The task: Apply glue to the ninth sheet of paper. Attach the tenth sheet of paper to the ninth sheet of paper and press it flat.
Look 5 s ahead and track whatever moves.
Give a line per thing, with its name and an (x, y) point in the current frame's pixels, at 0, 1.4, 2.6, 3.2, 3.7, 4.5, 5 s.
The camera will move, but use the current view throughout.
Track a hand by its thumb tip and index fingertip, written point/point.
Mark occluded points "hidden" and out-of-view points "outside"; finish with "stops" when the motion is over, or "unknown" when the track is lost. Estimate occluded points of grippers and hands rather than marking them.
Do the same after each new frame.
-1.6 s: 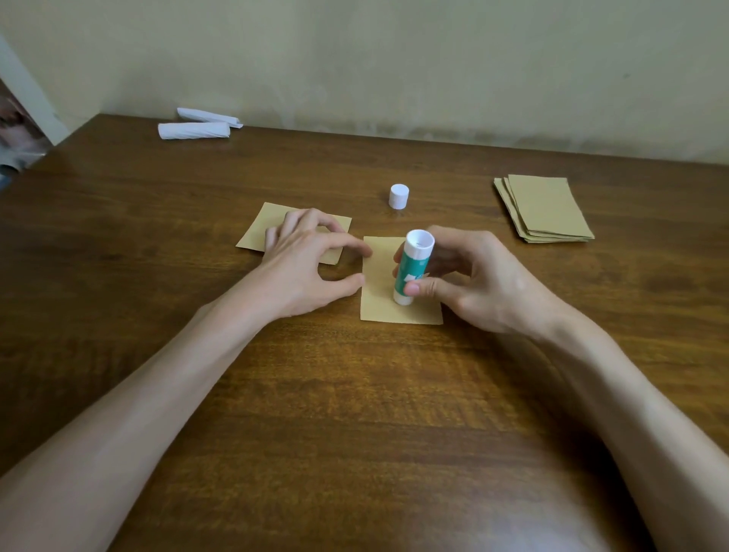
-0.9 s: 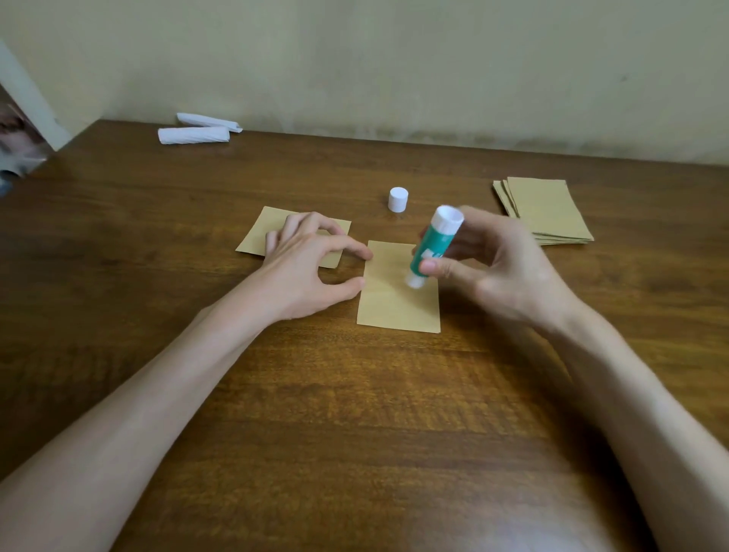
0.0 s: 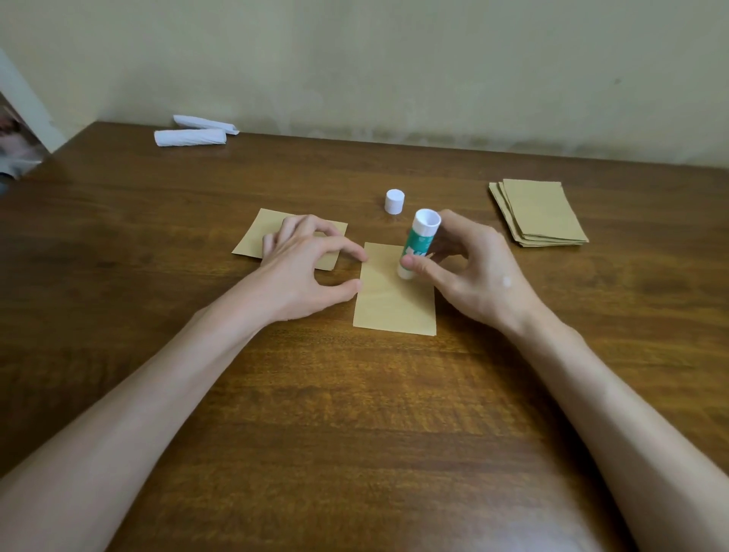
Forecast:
green and white glue stick: (418, 242) (440, 195) (424, 186) stops
tan paper sheet: (290, 237) (291, 237) (353, 205) (400, 254) (409, 279) (398, 281) (397, 282)
left hand: (365, 277)/(370, 256) (326, 233)/(338, 219) (301, 170)/(319, 187) (358, 230)/(355, 216) (325, 227)/(334, 213) (326, 234)/(344, 220) (333, 238)/(348, 226)
right hand: (405, 254)/(415, 236) (434, 197)/(447, 183) (377, 215)/(381, 211) (423, 228)/(426, 235) (435, 244)/(446, 231) (426, 246)/(437, 233) (426, 249)/(440, 232)

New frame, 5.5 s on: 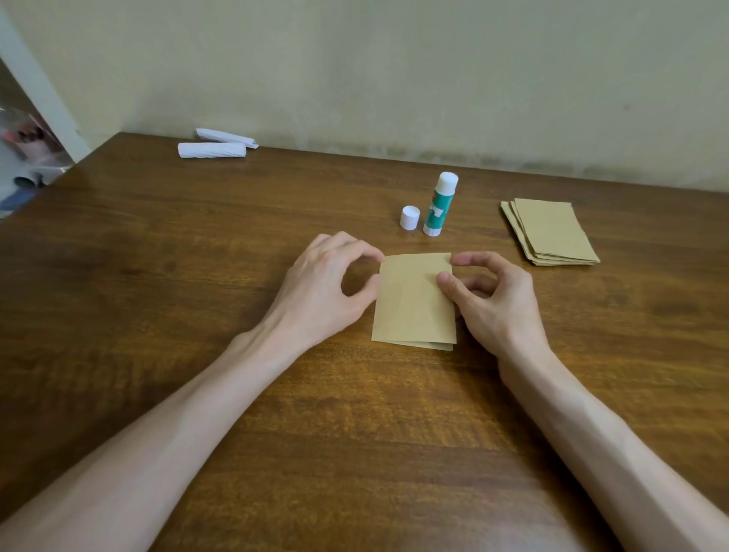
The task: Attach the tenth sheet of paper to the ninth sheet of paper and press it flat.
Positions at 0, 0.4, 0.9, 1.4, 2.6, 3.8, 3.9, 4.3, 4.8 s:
tan paper sheet: (415, 298) (414, 298) (412, 302) (406, 302) (415, 302) (406, 302) (405, 301) (409, 294) (412, 277)
left hand: (376, 275)/(382, 259) (395, 288)/(392, 264) (398, 298)/(399, 276) (391, 288)/(397, 272) (413, 312)/(415, 261) (411, 325)/(388, 252) (412, 326)/(390, 255) (409, 325)/(392, 240) (397, 270)/(388, 256)
right hand: (441, 268)/(453, 252) (439, 269)/(453, 254) (436, 282)/(448, 268) (401, 298)/(407, 258) (429, 308)/(423, 261) (422, 296)/(445, 258) (421, 292)/(444, 262) (446, 267)/(447, 257) (443, 259)/(440, 252)

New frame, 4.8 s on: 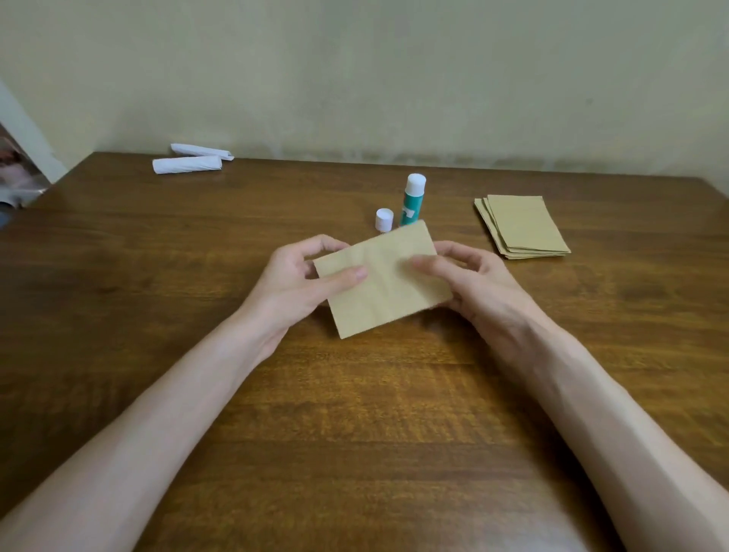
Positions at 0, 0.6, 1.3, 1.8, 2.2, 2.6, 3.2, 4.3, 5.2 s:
tan paper sheet: (383, 279) (384, 306) (390, 297) (387, 296) (397, 296) (386, 302) (386, 285) (387, 288) (389, 278)
left hand: (367, 272)/(359, 260) (382, 276)/(380, 277) (365, 262)/(372, 263) (361, 258)/(373, 265) (375, 257)/(382, 259) (383, 276)/(377, 277) (365, 264)/(363, 260) (383, 281)/(374, 271) (354, 265)/(362, 259)
right hand: (411, 259)/(410, 253) (394, 279)/(399, 282) (411, 259)/(409, 266) (426, 258)/(417, 264) (399, 271)/(399, 275) (393, 275)/(395, 278) (409, 263)/(406, 262) (394, 275)/(395, 271) (418, 263)/(416, 269)

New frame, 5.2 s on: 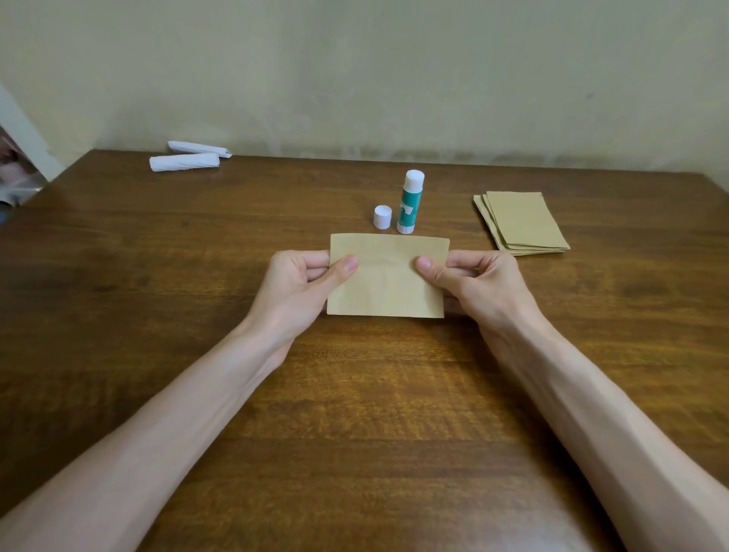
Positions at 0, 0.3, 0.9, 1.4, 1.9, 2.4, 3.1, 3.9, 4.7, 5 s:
tan paper sheet: (387, 275) (391, 272) (383, 276) (384, 274) (375, 268) (383, 273) (383, 261) (383, 264) (382, 260) (397, 262)
left hand: (352, 262)/(361, 256) (371, 259)/(371, 253) (373, 273)/(365, 267) (362, 272)/(365, 269) (378, 274)/(363, 254) (379, 279)/(365, 262) (358, 269)/(359, 262) (378, 277)/(365, 264) (353, 265)/(359, 267) (378, 268)/(377, 261)
right hand: (417, 260)/(415, 266) (398, 268)/(402, 264) (396, 273)/(397, 266) (412, 267)/(410, 277) (401, 266)/(398, 257) (394, 273)/(396, 273) (418, 267)/(414, 280) (393, 275)/(394, 272) (417, 268)/(412, 280) (391, 277)/(395, 267)

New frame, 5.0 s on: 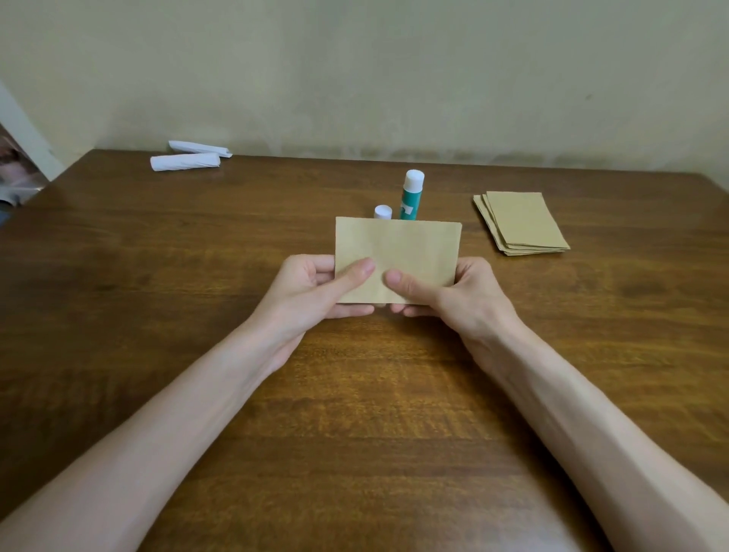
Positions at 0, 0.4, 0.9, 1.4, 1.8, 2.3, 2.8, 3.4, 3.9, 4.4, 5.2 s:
tan paper sheet: (396, 262) (386, 260) (375, 255) (395, 252) (386, 257) (381, 253) (375, 246) (376, 249) (379, 245) (383, 243) (376, 273)
left hand: (377, 267)/(376, 260) (379, 277)/(365, 268) (369, 274)/(358, 265) (370, 266)/(368, 259) (377, 280)/(370, 275) (371, 279)/(366, 274) (367, 269)/(359, 267) (378, 274)/(370, 265) (366, 269)/(364, 267) (358, 267)/(360, 267) (379, 280)/(363, 257)
right hand: (391, 277)/(395, 266) (394, 278)/(395, 271) (412, 272)/(404, 272) (397, 276)/(399, 270) (390, 281)/(392, 275) (397, 280)/(395, 279) (414, 271)/(406, 278) (389, 281)/(390, 277) (401, 274)/(397, 274) (417, 269)/(411, 269) (395, 275)/(393, 268)

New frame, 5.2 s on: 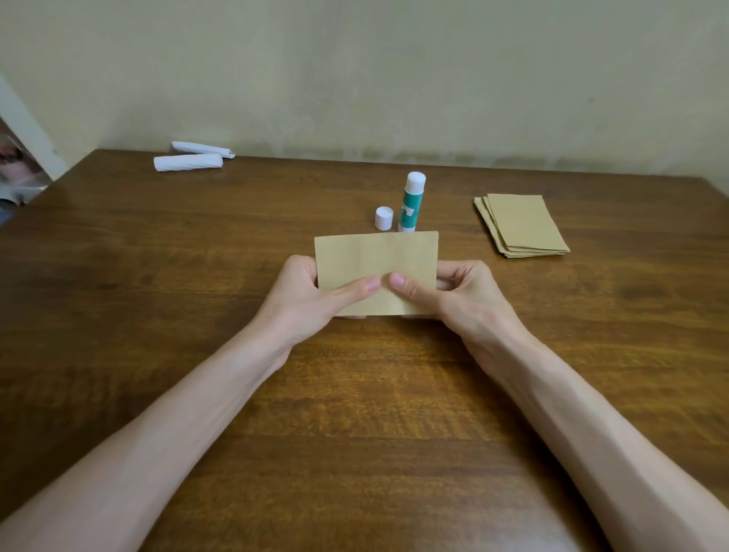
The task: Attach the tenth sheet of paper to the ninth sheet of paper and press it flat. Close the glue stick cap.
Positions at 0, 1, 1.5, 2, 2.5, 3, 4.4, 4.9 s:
green and white glue stick: (411, 203) (411, 203) (411, 203) (411, 203) (411, 203) (411, 203) (392, 226) (382, 226)
tan paper sheet: (377, 274) (379, 296) (382, 277) (376, 257) (402, 286) (547, 218) (529, 218) (529, 218)
left hand: (380, 281)/(364, 258) (363, 260)/(367, 275) (356, 273)/(361, 257) (361, 270)/(353, 252) (375, 271)/(371, 238) (459, 296)/(448, 231) (394, 226)/(388, 218) (382, 228)/(378, 216)
right hand: (396, 277)/(394, 269) (402, 265)/(401, 272) (410, 260)/(409, 270) (401, 282)/(407, 283) (431, 280)/(434, 281) (583, 225)/(577, 227) (419, 248)/(420, 242) (412, 250)/(413, 245)

